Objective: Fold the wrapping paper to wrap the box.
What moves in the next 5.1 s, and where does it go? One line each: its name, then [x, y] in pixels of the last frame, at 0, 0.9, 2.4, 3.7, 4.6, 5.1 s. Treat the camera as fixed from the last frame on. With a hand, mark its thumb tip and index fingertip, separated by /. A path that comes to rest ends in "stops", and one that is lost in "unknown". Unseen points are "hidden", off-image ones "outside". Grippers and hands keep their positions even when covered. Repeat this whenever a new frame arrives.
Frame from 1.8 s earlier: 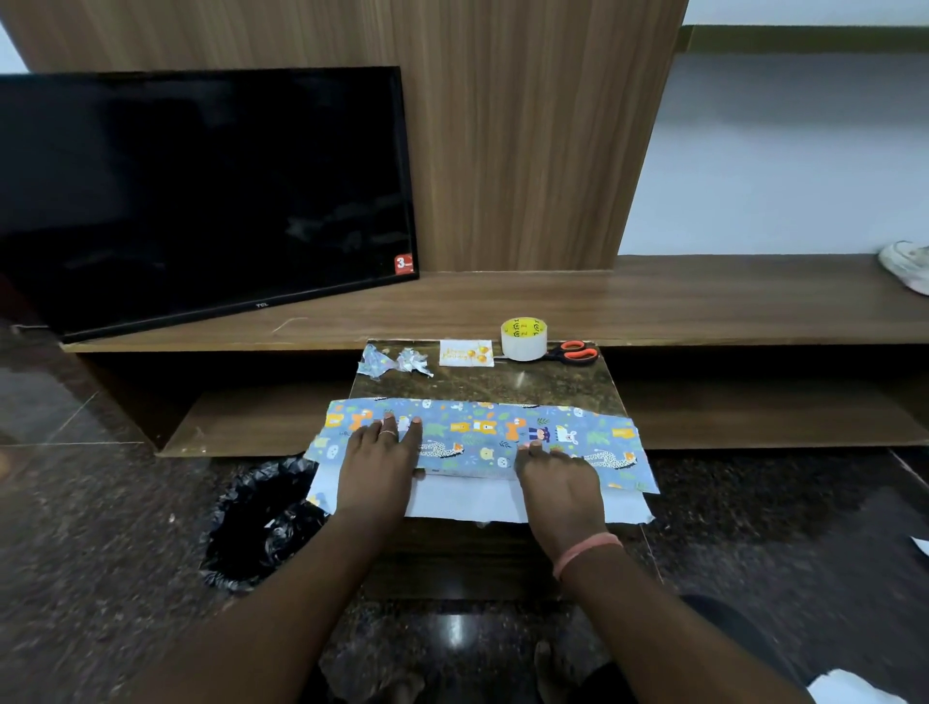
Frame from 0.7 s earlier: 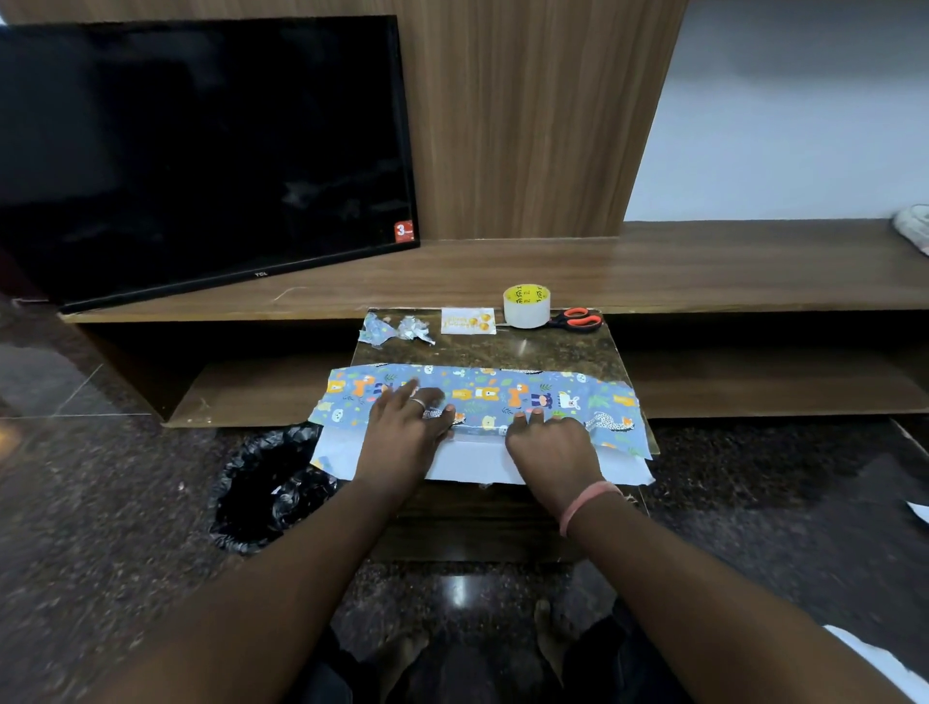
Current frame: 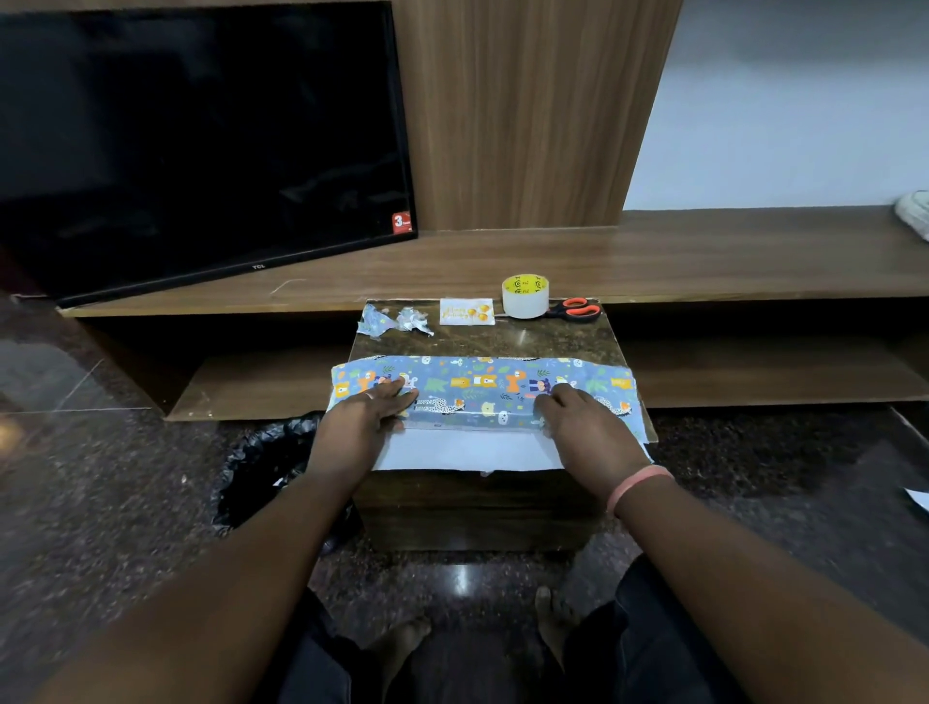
left hand: [392, 423]/[414, 390] [389, 417]/[414, 388] [458, 476]/[416, 406] [421, 412]/[415, 414] stops
right hand: [579, 444]/[551, 413] [550, 426]/[545, 390] [529, 469]/[535, 412] [583, 415]/[567, 407] [607, 436]/[588, 419] [619, 454]/[621, 421]

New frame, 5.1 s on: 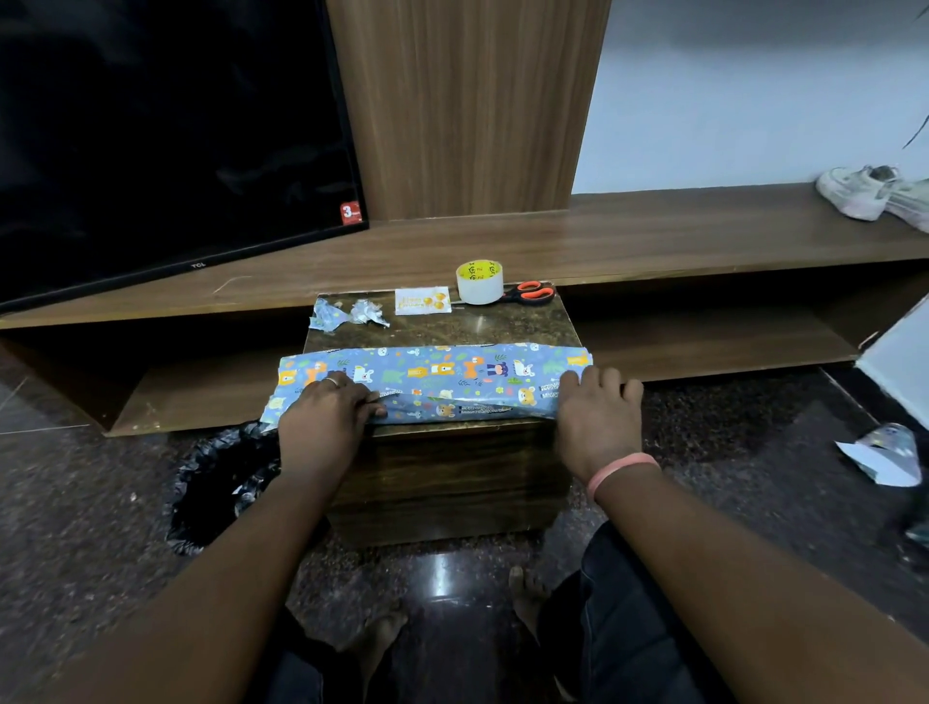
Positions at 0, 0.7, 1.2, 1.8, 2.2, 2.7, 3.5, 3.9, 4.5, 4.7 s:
blue animal-print wrapping paper: [433, 382] [432, 382] [431, 380] [454, 369] [457, 371] [465, 372] [462, 373] [467, 373] [462, 375] [456, 374]
left hand: [374, 404]/[369, 408] [364, 421]/[359, 413] [354, 410]/[365, 410] [378, 400]/[390, 403] [338, 401]/[344, 397] [330, 426]/[328, 422] [339, 410]/[293, 382] [364, 391]/[366, 361] [363, 416]/[376, 394] [379, 406]/[402, 386]
right hand: [575, 430]/[576, 398] [560, 418]/[548, 404] [568, 418]/[560, 392] [536, 402]/[512, 385] [529, 401]/[513, 391] [529, 398]/[516, 391] [532, 397]/[517, 391] [533, 397]/[517, 391] [522, 395]/[515, 390] [521, 390]/[513, 386]

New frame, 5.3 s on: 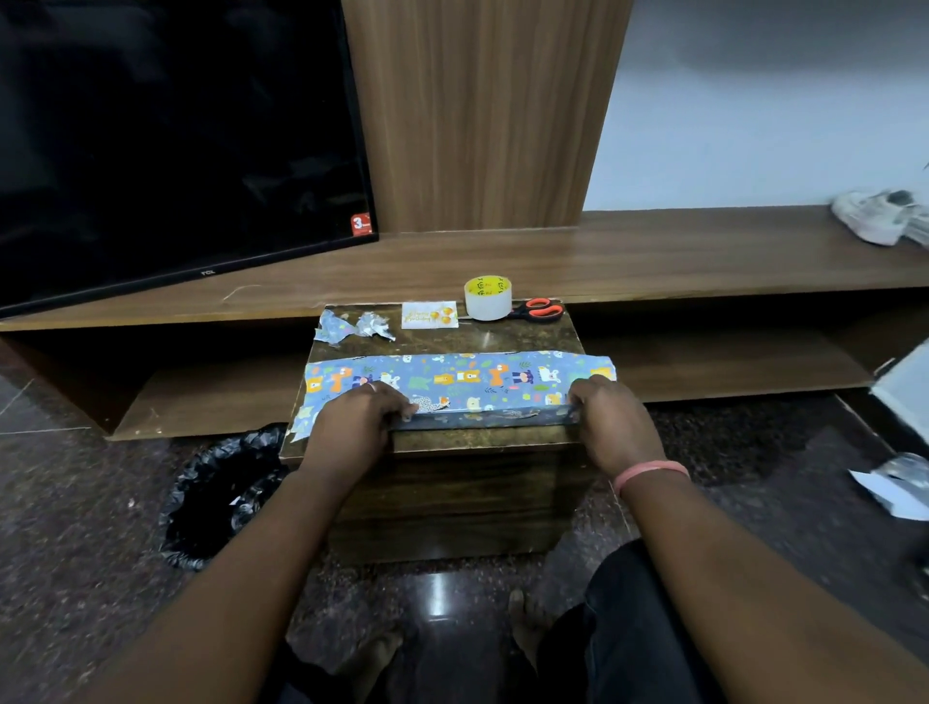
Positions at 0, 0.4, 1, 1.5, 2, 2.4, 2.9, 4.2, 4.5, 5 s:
left hand: [371, 428]/[405, 415] [375, 427]/[407, 410] [371, 427]/[407, 410] [384, 418]/[407, 407] [378, 402]/[384, 404] [373, 404]/[371, 400] [363, 399]/[359, 396] [376, 401]/[367, 375] [366, 408]/[369, 403] [396, 397]/[377, 411]
right hand: [597, 421]/[576, 412] [604, 429]/[588, 426] [581, 404]/[587, 407] [588, 415]/[569, 405] [581, 407]/[563, 388] [583, 406]/[561, 389] [579, 396]/[560, 383] [486, 400]/[492, 376] [487, 397]/[492, 379] [479, 426]/[499, 420]

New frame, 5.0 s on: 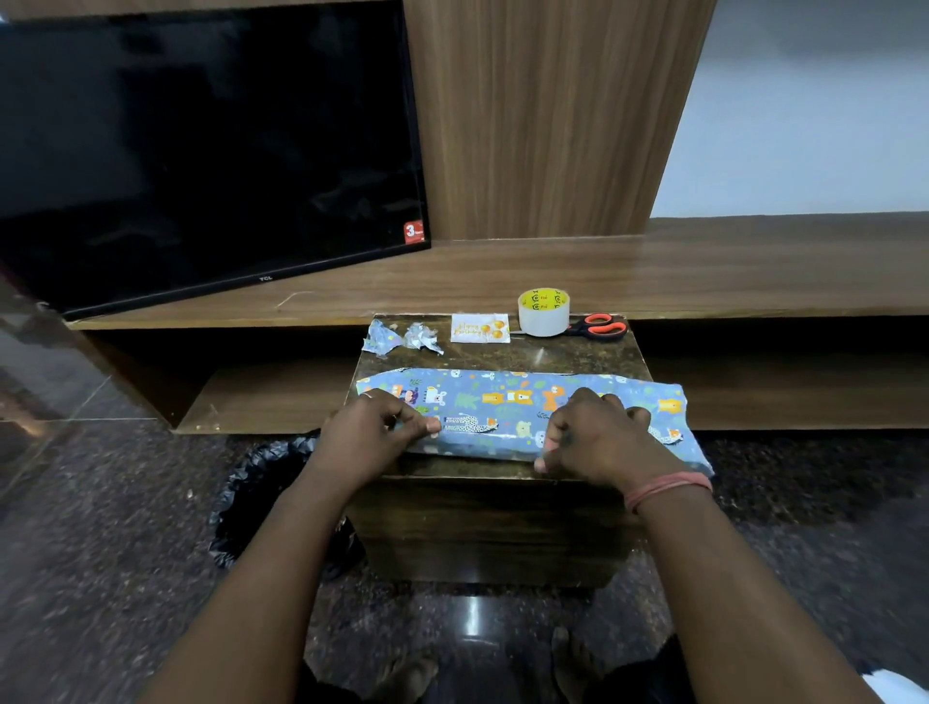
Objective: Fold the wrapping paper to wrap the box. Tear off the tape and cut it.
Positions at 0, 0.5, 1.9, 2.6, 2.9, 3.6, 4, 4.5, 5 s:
blue animal-print wrapping paper: [515, 417] [513, 425] [514, 423] [492, 414] stops
tape roll with yellow core: [543, 311] [543, 311] [543, 311] [540, 305] [541, 310] [481, 333] [471, 338] [462, 339] [463, 339]
left hand: [444, 420]/[423, 432] [433, 449]/[419, 432] [443, 439]/[427, 426] [455, 353]/[466, 347] [455, 349]/[466, 340] [480, 346]/[494, 346] [469, 353]/[492, 332] [470, 359]/[475, 366] [473, 357]/[481, 361]
right hand: [533, 457]/[555, 453] [555, 442]/[550, 426] [548, 455]/[539, 438] [545, 327]/[551, 303] [547, 321]/[550, 321] [488, 351]/[493, 367] [487, 349]/[482, 334] [491, 348]/[489, 353] [489, 349]/[484, 356]

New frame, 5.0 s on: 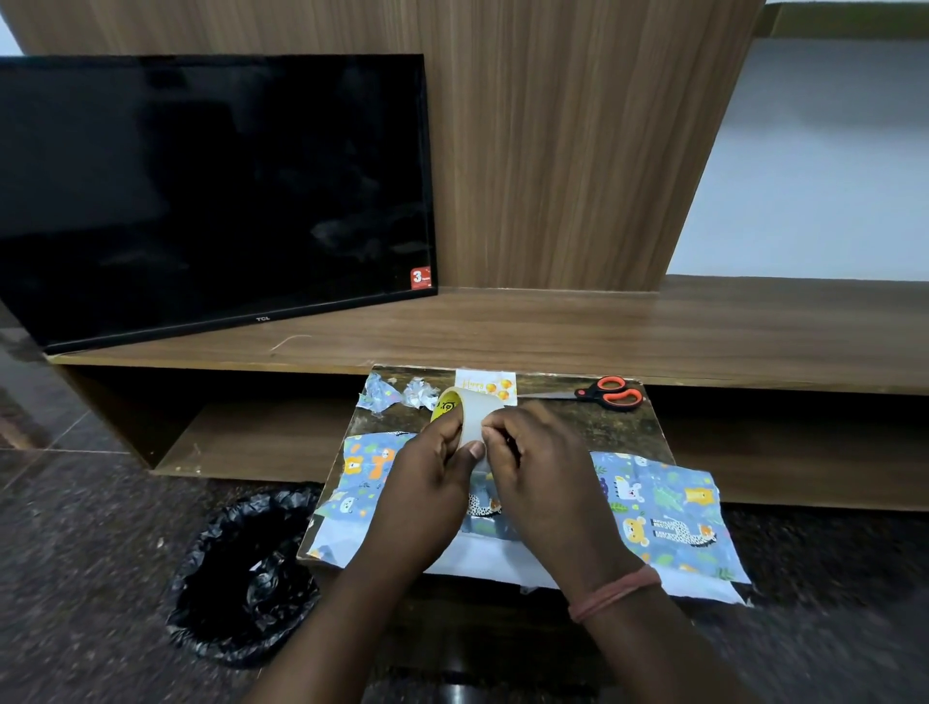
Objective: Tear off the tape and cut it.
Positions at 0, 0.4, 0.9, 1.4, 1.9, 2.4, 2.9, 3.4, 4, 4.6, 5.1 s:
tape roll with yellow core: [467, 418] [463, 418] [466, 418] [468, 422] [454, 418] [454, 408] [456, 410] [465, 425] [459, 423] [450, 401] [445, 401]
left hand: [478, 439]/[488, 449] [478, 442]/[495, 444] [471, 439]/[496, 412] [465, 446]/[481, 450] [449, 441]/[473, 425] [454, 423]/[453, 384] [456, 430]/[456, 391] [457, 430]/[460, 398] [465, 426]/[460, 397] [454, 424]/[455, 387] [456, 428]/[458, 389]
right hand: [496, 432]/[491, 440] [488, 431]/[479, 411] [489, 429]/[482, 409] [487, 430]/[486, 435] [465, 433]/[472, 442] [484, 414]/[478, 409] [477, 420]/[476, 408] [488, 421]/[492, 428] [480, 431]/[486, 438] [487, 411]/[484, 404] [479, 416]/[474, 419]

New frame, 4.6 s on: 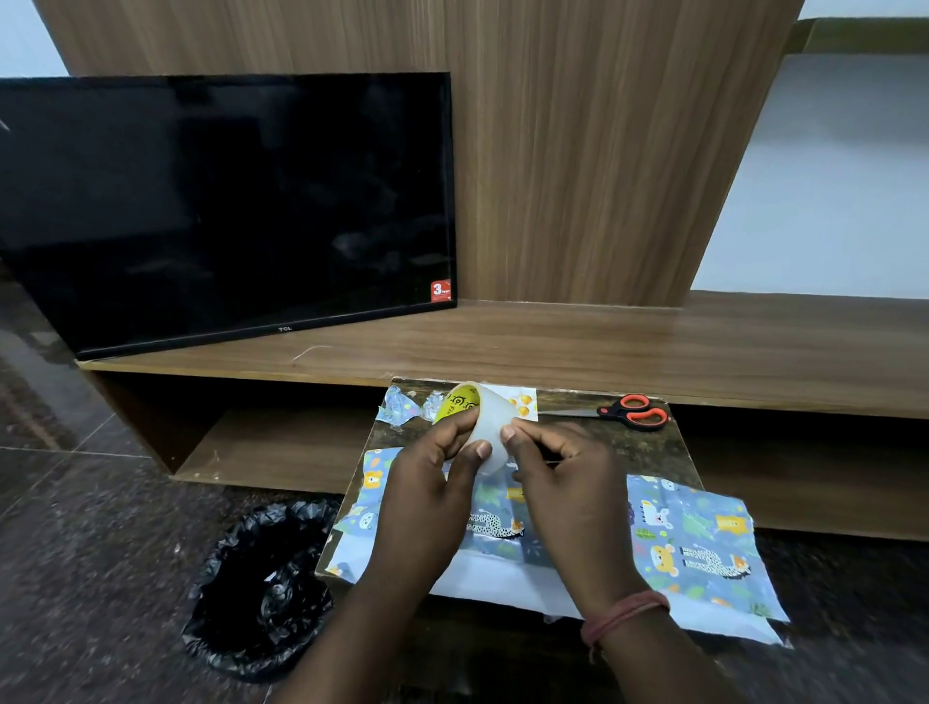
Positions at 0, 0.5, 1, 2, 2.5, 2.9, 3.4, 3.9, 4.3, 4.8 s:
tape roll with yellow core: [476, 421] [471, 421] [476, 420] [478, 448] [477, 483] [447, 515] [475, 466] [494, 454] [549, 432] [607, 422]
piece of clear tape: hidden hidden hidden hidden hidden [500, 417] [522, 421] [555, 409] [647, 410] [675, 417]
left hand: [478, 443]/[480, 406] [480, 448]/[482, 408] [478, 443]/[479, 406] [487, 434]/[485, 401] [506, 473]/[504, 448] [500, 504]/[484, 490] [509, 458]/[499, 423] [491, 441]/[499, 406] [552, 445]/[498, 383] [606, 448]/[618, 430]
right hand: [512, 431]/[509, 424] [504, 436]/[499, 439] [506, 435]/[506, 440] [517, 424]/[523, 422] [502, 438]/[492, 375] [515, 404]/[523, 330] [532, 413]/[548, 352] [553, 410]/[580, 353] [639, 409]/[672, 359] [667, 416]/[702, 377]

